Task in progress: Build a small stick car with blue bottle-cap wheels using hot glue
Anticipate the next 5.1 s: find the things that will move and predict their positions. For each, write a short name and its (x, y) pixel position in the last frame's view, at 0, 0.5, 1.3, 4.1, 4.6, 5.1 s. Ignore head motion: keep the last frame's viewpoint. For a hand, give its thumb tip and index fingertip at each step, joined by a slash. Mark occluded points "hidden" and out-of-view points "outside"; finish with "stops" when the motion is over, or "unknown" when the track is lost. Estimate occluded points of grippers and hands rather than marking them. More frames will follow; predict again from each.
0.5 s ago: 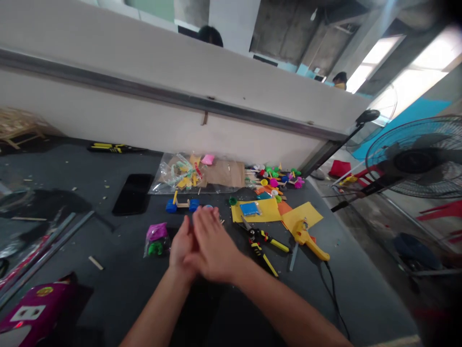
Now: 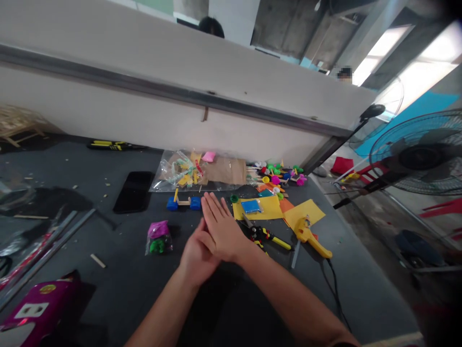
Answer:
left hand: (198, 219)/(218, 212) (209, 220)/(218, 211) (215, 219)/(227, 221) (206, 218)/(218, 204) (198, 216)/(217, 204) (200, 218)/(212, 205)

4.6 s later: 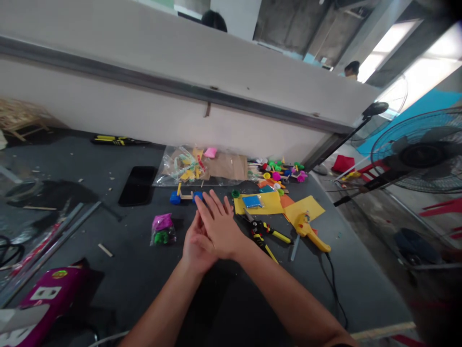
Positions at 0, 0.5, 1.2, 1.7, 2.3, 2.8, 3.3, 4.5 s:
small magenta clay ball: hidden hidden (214, 228) (227, 221) stops
left hand: (201, 209)/(219, 198) (202, 211)/(213, 199) (209, 210)/(225, 211) (228, 219)/(229, 220) (229, 222)/(228, 226) (227, 218)/(228, 224) stops
right hand: (183, 245)/(195, 199) (185, 245)/(191, 203) (214, 232)/(213, 225) (227, 225)/(225, 216) (226, 227)/(223, 217) (225, 226)/(223, 219) stops

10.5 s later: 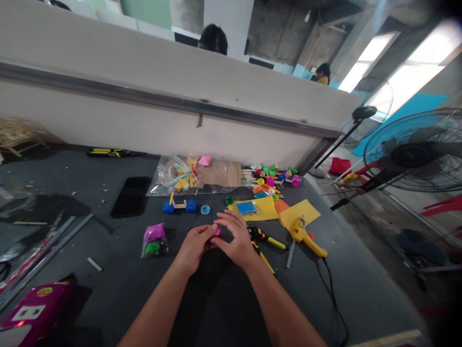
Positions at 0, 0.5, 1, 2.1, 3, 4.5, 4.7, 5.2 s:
small magenta clay ball: (218, 231) (218, 229) (219, 232) (218, 231) (218, 231) (228, 222) (226, 220) (187, 196)
left hand: (219, 225)/(219, 230) (217, 223)/(220, 230) (220, 227)/(221, 231) (217, 223)/(220, 230) (217, 224)/(221, 229) (222, 235)/(228, 218) (214, 229)/(212, 210) (191, 218)/(181, 203)
right hand: (213, 237)/(215, 224) (215, 234)/(216, 226) (213, 235)/(215, 227) (214, 235)/(217, 228) (216, 234)/(216, 227) (231, 219)/(228, 220) (227, 224)/(227, 219) (189, 200)/(184, 194)

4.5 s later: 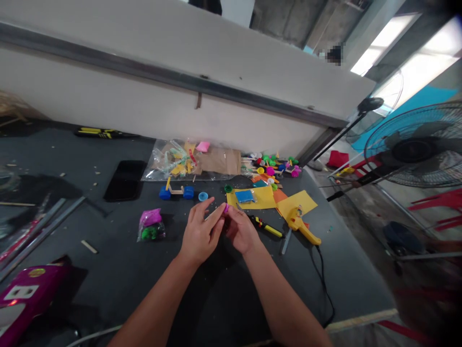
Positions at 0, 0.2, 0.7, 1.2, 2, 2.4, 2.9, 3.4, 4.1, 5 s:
small magenta clay ball: (226, 209) (223, 207) (183, 182) (177, 186) stops
left hand: (219, 222)/(226, 206) (212, 215)/(209, 197) (187, 204)/(177, 189) (188, 207)/(181, 191) stops
right hand: (228, 207)/(226, 207) (225, 211)/(225, 207) (186, 186)/(180, 180) (181, 188)/(172, 187) (180, 188)/(172, 192) (180, 189)/(172, 193) (181, 189)/(174, 191) (183, 189)/(172, 186) (178, 189)/(177, 189) (183, 183)/(178, 179)

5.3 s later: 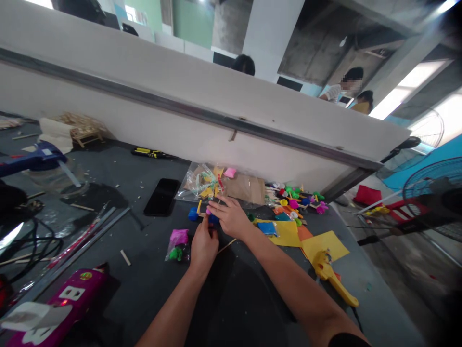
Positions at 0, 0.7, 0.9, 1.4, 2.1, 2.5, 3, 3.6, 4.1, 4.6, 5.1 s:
small magenta clay ball: (209, 212) (208, 212) (208, 212) (209, 211) (209, 211) (213, 206) (217, 202) (217, 203) (216, 210) (220, 214) (215, 220)
left hand: (213, 230)/(209, 213) (212, 230)/(208, 213) (213, 230)/(209, 213) (213, 229)/(209, 212) (214, 229)/(213, 218) (213, 229)/(212, 215) (213, 230)/(208, 215) (212, 230)/(209, 215) (213, 224)/(212, 213) (214, 233)/(219, 213) (213, 221)/(214, 218)
right hand: (219, 217)/(206, 209) (219, 220)/(206, 210) (220, 220)/(207, 209) (216, 209)/(212, 200) (204, 213)/(208, 206) (208, 212)/(209, 210) (220, 204)/(215, 204) (217, 204)/(215, 204) (218, 213)/(215, 208) (219, 213)/(215, 208) (217, 221)/(215, 218)

